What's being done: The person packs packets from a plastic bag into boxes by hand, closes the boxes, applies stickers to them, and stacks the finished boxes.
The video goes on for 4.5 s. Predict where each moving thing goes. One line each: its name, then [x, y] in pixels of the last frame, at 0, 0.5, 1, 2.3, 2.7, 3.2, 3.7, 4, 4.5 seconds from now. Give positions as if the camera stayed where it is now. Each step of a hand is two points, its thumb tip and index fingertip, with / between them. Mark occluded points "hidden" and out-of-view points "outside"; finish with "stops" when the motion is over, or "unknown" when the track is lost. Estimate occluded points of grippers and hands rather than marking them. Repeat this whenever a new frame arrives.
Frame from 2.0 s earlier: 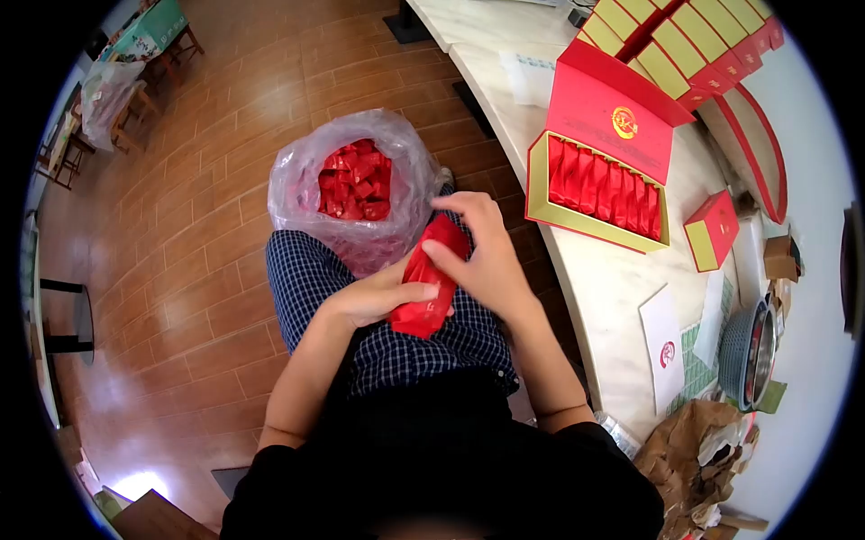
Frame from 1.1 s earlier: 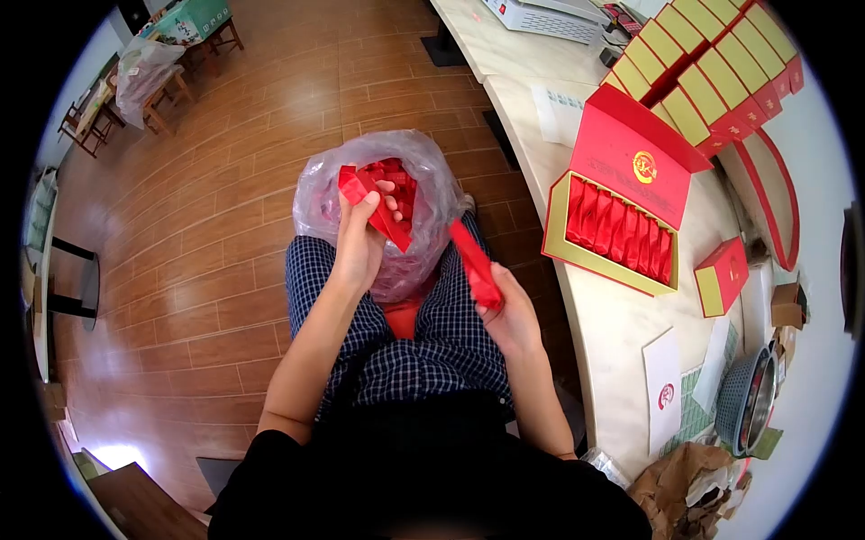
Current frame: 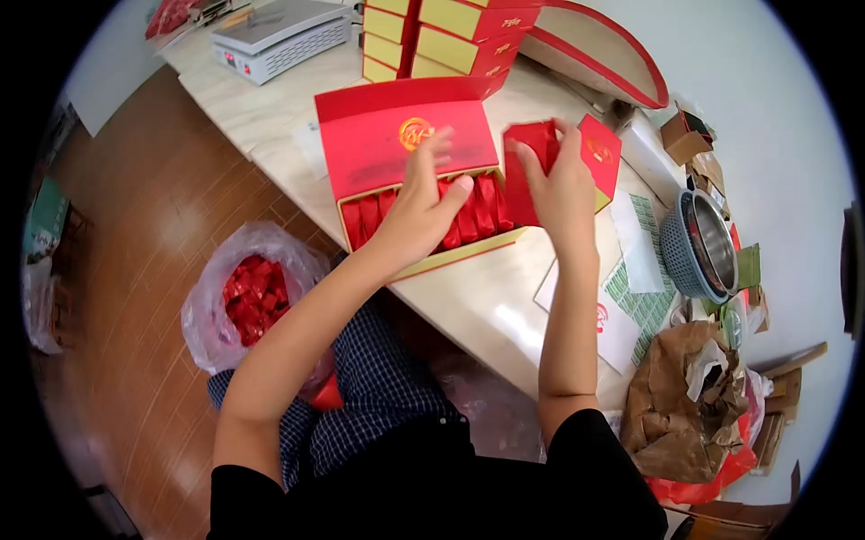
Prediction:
bunch of red foil packets: [530, 170] [519, 163] [500, 164] [507, 208] stops
translucent paper sheet with red logo: [599, 317] [599, 317] [599, 317] [599, 317] [599, 317] [599, 317] [599, 317] [583, 306] [587, 305]
left hand: [463, 179]/[454, 141] [493, 194]/[491, 191] [483, 194]/[483, 189] [489, 222]/[494, 183] [489, 217]/[498, 184] [484, 206]/[499, 187] [492, 200]/[504, 185] [495, 200]/[503, 185] [488, 196]/[497, 182]
right hand: [517, 148]/[552, 124] [515, 147]/[541, 122] [495, 167]/[510, 144] [503, 160]/[484, 174] [521, 173]/[503, 186] [506, 202]/[506, 211] [567, 233]/[565, 230] [597, 280]/[596, 275] [568, 294]/[578, 278]

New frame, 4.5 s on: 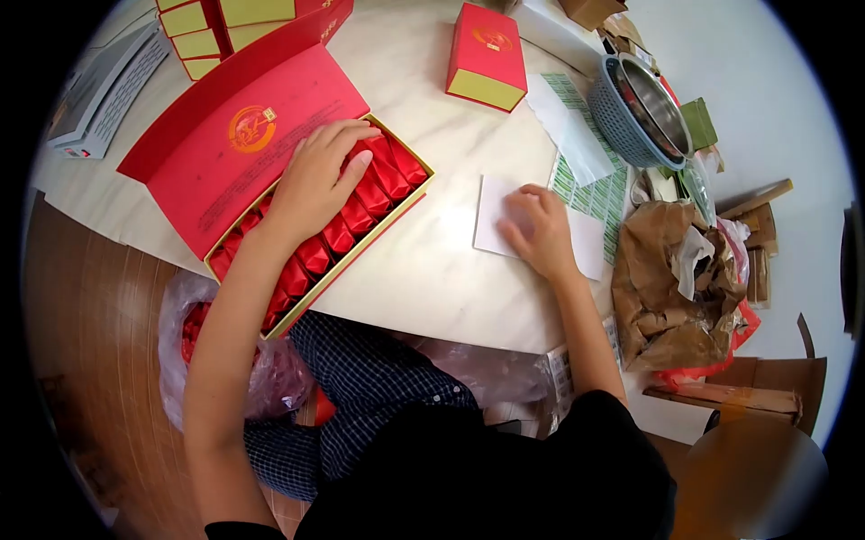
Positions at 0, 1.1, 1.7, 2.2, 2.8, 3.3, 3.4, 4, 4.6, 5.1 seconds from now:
red and gold gift box: [318, 219] [309, 224] [292, 233] [301, 226] [286, 226] [300, 233] [300, 232] [288, 232] stops
translucent paper sheet with red logo: [538, 227] [475, 175] [297, 227] [299, 226] [298, 225] hidden hidden hidden hidden hidden
white sticker backing sheet: hidden hidden [187, 171] [187, 171] [187, 171] [187, 171] [187, 171] [187, 171] [187, 175] [205, 187]
left hand: [364, 159]/[370, 134] [201, 205]/[227, 163] [172, 287]/[184, 255] [214, 268]/[186, 242] [101, 242]/[125, 192] [329, 288]/[284, 224] [329, 290]/[284, 223] [295, 303]/[268, 241] [153, 204]/[136, 202] [174, 182]/[154, 170]
right hand: [511, 224]/[517, 201] [492, 206]/[475, 187] [303, 300]/[267, 292] [303, 307]/[265, 295] [440, 136]/[414, 102] [370, 153]/[353, 137] [356, 204]/[344, 145] [386, 206]/[351, 152] [185, 189]/[183, 160] [181, 151]/[179, 141]

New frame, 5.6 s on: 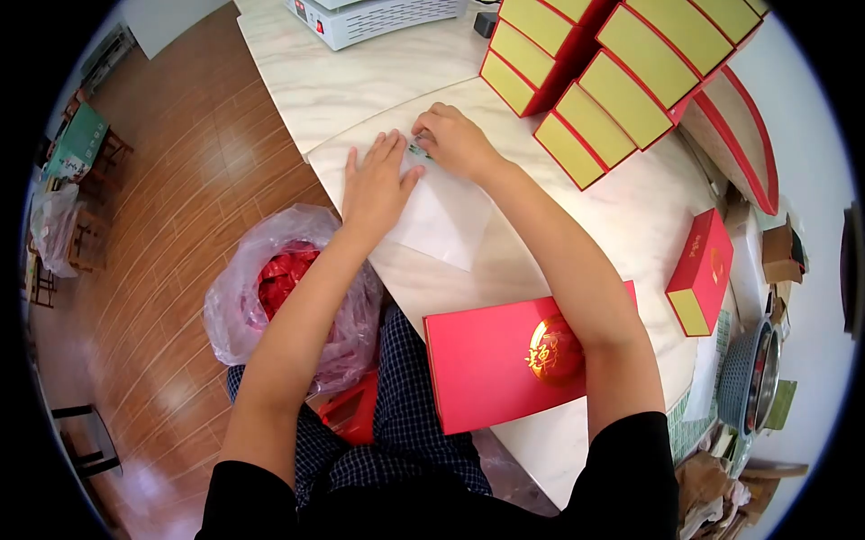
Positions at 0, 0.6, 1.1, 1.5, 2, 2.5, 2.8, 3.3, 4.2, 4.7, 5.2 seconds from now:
red and gold gift box: [524, 358] [524, 358] [525, 366] [521, 364] [521, 364] [522, 364] [521, 365] [531, 365] [499, 430] [546, 363] [562, 368]
white QR code sticker: [419, 146] [468, 217] [453, 348] [444, 342] [445, 342] [447, 341] [446, 340] [448, 343] [439, 456] hidden hidden
left hand: [418, 171]/[400, 138] [401, 176]/[385, 144] [444, 361]/[444, 318] [424, 346]/[444, 320] [424, 344]/[445, 320] [440, 352]/[444, 319] [439, 351]/[443, 319] [469, 332]/[470, 322] [365, 465]/[403, 418] [494, 453]/[513, 413] [489, 438]/[515, 402]
right hand: [423, 142]/[420, 135] [493, 208]/[489, 199] [481, 336]/[475, 297] [471, 341]/[465, 293] [473, 341]/[466, 293] [471, 344]/[462, 292] [466, 335]/[454, 291] [535, 351]/[544, 315] [471, 480]/[529, 484] [641, 381]/[630, 361] [715, 347]/[723, 349]

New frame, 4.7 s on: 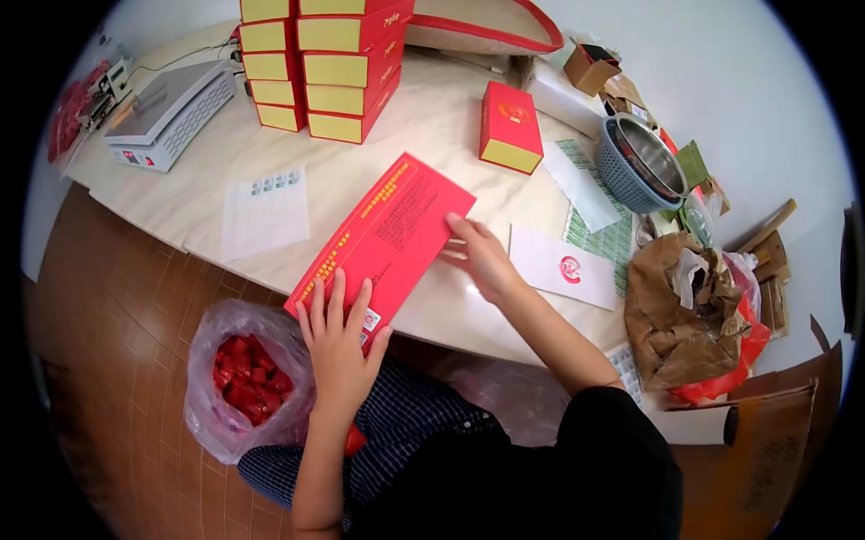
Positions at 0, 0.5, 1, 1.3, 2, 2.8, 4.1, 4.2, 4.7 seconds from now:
green and white label sticker: hidden hidden hidden hidden [585, 171] [588, 162] [392, 277] stops
right hand: [460, 208]/[458, 209] [577, 168]/[589, 165] [578, 162]/[586, 165] [577, 163]/[584, 166] [577, 167]/[583, 167] [586, 162]/[591, 157] [391, 266]/[397, 258] stops

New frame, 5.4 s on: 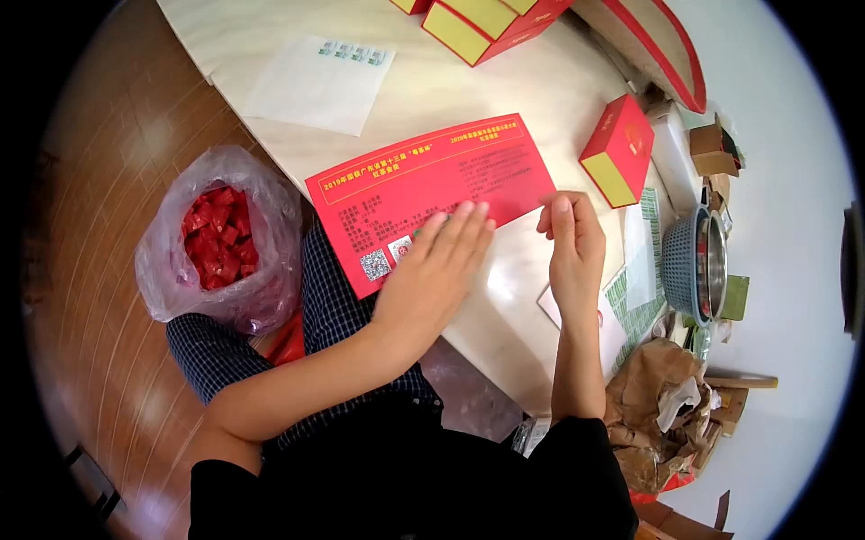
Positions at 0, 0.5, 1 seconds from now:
red and gold gift box: [430, 197] [451, 200] [515, 223]
green and white label sticker: [433, 235] [435, 231] [553, 248]
left hand: [462, 289]/[488, 226] [336, 173]/[340, 149] [448, 291]/[448, 236]
right hand: [561, 197]/[546, 205] [475, 284]/[491, 256] [555, 310]/[552, 261]

